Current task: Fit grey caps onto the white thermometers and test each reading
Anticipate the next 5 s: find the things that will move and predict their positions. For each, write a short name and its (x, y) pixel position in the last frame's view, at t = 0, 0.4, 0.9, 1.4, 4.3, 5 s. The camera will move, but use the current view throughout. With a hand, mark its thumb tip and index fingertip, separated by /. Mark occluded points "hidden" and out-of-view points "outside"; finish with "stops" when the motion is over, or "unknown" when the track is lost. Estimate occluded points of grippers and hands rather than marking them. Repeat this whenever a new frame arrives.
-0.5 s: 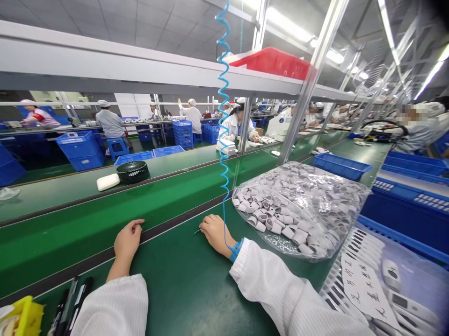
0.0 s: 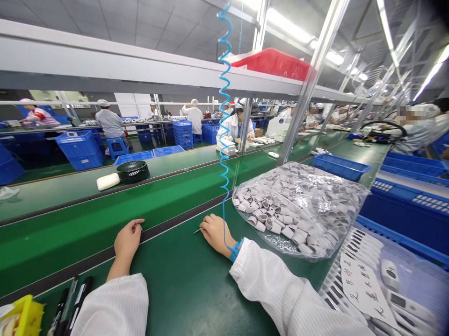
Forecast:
right hand: (199, 231)/(202, 229) (200, 230)/(202, 228) (200, 230)/(202, 228) (200, 229)/(202, 226) (198, 227)/(202, 226) (208, 219)/(210, 215)

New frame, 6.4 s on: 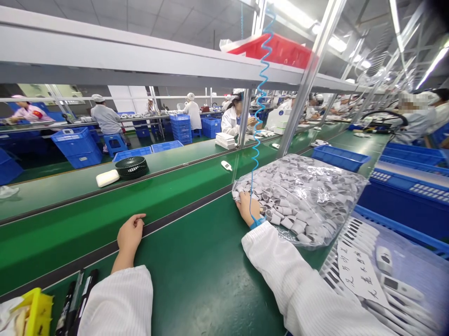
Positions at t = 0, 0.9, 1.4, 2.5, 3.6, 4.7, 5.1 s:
white digital thermometer: (227, 165) (227, 165) (208, 169) (122, 232) (165, 231) (175, 223) (169, 223)
grey probe cap: hidden hidden hidden (201, 173) (189, 187) (190, 192) (187, 191)
thin metal pry tool: hidden hidden hidden (219, 182) (221, 189) (217, 199) (213, 199)
left hand: (146, 217)/(143, 217) (147, 218)/(144, 218) (147, 217)/(145, 219) (164, 218)/(171, 204) (195, 236)/(167, 195) (200, 230)/(191, 226) (193, 230)/(183, 239)
right hand: (236, 202)/(239, 197) (218, 191)/(222, 189) (210, 178)/(214, 174) (204, 159)/(188, 155) (186, 183)/(179, 175) (184, 184)/(173, 181) (181, 186)/(171, 182)

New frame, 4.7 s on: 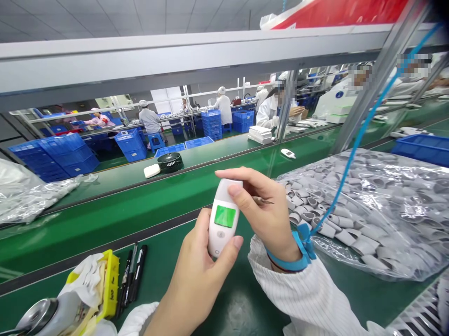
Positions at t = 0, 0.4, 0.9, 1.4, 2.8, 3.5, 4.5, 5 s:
white digital thermometer: (224, 223) (219, 222) (218, 223) (229, 225) (187, 210) (197, 219) (199, 208) (199, 206)
grey probe cap: (229, 189) (227, 188) (226, 188) (238, 190) (184, 177) (205, 186) (202, 180) (200, 181)
thin metal pry tool: (262, 201) (258, 201) (255, 201) (262, 185) (201, 211) hidden (218, 210) (221, 208)
silver coin battery: hidden hidden hidden hidden (182, 206) (193, 213) (193, 212) (199, 209)
left hand: (238, 230)/(228, 224) (230, 229)/(220, 236) (230, 228)/(223, 233) (231, 232)/(240, 233) (177, 201)/(193, 196) (191, 199)/(196, 183) (199, 219)/(190, 180) (202, 219)/(193, 179)
right hand: (225, 182)/(214, 178) (222, 184)/(212, 179) (219, 185)/(210, 179) (268, 150)/(235, 150) (200, 204)/(213, 220) (197, 211)/(184, 214) (179, 221)/(203, 208) (184, 213)/(190, 195)

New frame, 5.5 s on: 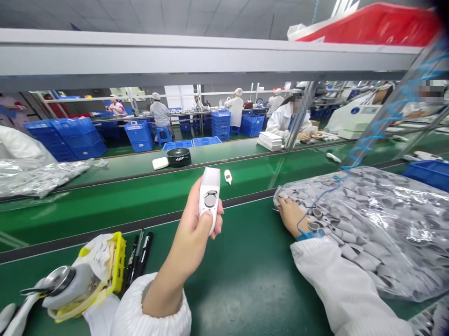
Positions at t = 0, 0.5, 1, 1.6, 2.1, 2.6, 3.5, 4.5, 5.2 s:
white digital thermometer: (209, 202) (207, 193) (172, 200) (158, 200) stops
white digital thermometer: (228, 176) (228, 176) (228, 176) (233, 178) (257, 166) hidden (260, 210) (260, 212) (256, 213)
grey probe cap: (211, 176) (217, 182) (190, 188) (165, 193) stops
grey probe cap: hidden hidden hidden hidden (278, 191) (258, 179) (251, 190) (254, 197) (253, 196)
thin metal pry tool: hidden hidden hidden hidden hidden (284, 191) (282, 200) hidden hidden
left hand: (211, 210)/(210, 176) (209, 199)/(203, 172) (200, 188)/(195, 182) (218, 181)/(214, 180) (199, 174)/(208, 173) (234, 210)/(232, 179) (255, 224)/(221, 176) (251, 226)/(233, 232) (247, 224)/(232, 232)
right hand: (275, 206)/(277, 202) (278, 206)/(276, 202) (278, 207)/(274, 202) (278, 206)/(274, 201) (280, 187)/(280, 187) (266, 168)/(259, 175) (248, 184)/(248, 186) (256, 185)/(247, 190) (253, 185)/(246, 189)

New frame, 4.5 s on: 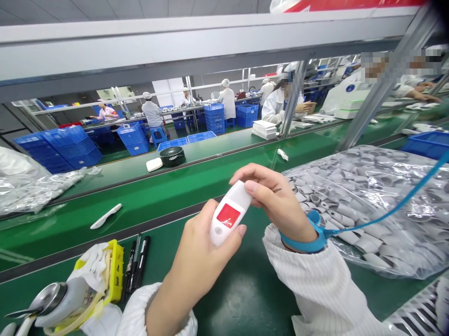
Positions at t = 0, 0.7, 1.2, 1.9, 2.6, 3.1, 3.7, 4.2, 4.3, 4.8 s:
white digital thermometer: (228, 217) (222, 218) hidden hidden hidden hidden hidden hidden hidden (196, 194)
grey probe cap: (241, 192) (239, 192) (200, 177) (200, 180) (201, 184) (207, 185) (214, 182) (212, 181) (214, 182) (198, 186)
thin metal pry tool: hidden hidden (222, 201) (209, 207) (224, 206) hidden hidden hidden hidden hidden
silver coin battery: hidden hidden (204, 203) (198, 207) (220, 205) (211, 212) (214, 208) (214, 208) (216, 207) hidden
left hand: (241, 223)/(223, 232) (237, 221)/(222, 231) (197, 192)/(206, 180) (196, 194)/(205, 185) (209, 226)/(195, 171) (213, 221)/(197, 172) (215, 215)/(204, 173) (214, 216)/(203, 173) (217, 213)/(208, 174) (194, 196)/(190, 188)
right hand: (240, 180)/(232, 186) (236, 180)/(231, 185) (224, 185)/(226, 206) (204, 204)/(214, 222) (224, 210)/(220, 213) (201, 213)/(221, 209) (235, 184)/(236, 181) (278, 190)/(284, 187) stops

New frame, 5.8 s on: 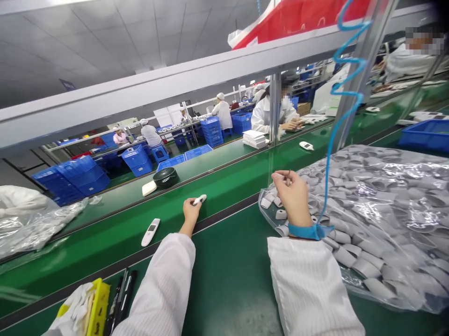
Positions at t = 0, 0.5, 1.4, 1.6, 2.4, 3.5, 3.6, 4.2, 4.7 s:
white digital thermometer: (199, 200) hidden (133, 280) (128, 283) (154, 285) (152, 272) (152, 272) (94, 288) (91, 278)
grey probe cap: (286, 181) (228, 184) (183, 227) (184, 228) (197, 230) (200, 221) (200, 221) (159, 216) (157, 216)
thin metal pry tool: hidden (258, 195) (208, 234) (209, 235) hidden hidden hidden (178, 232) (173, 238)
left hand: (200, 196)/(196, 195) (148, 214)/(161, 204) (198, 258)/(172, 206) (199, 259)/(171, 207) (184, 272)/(185, 218) (205, 257)/(192, 268) (206, 258)/(194, 267) (155, 236)/(172, 229) (148, 240)/(158, 214)
right hand: (273, 175)/(273, 176) (223, 185)/(229, 173) (176, 220)/(183, 213) (177, 218)/(182, 212) (191, 220)/(188, 221) (191, 215)/(189, 217) (190, 215)/(189, 217) (181, 222)/(185, 231) (168, 238)/(182, 247)

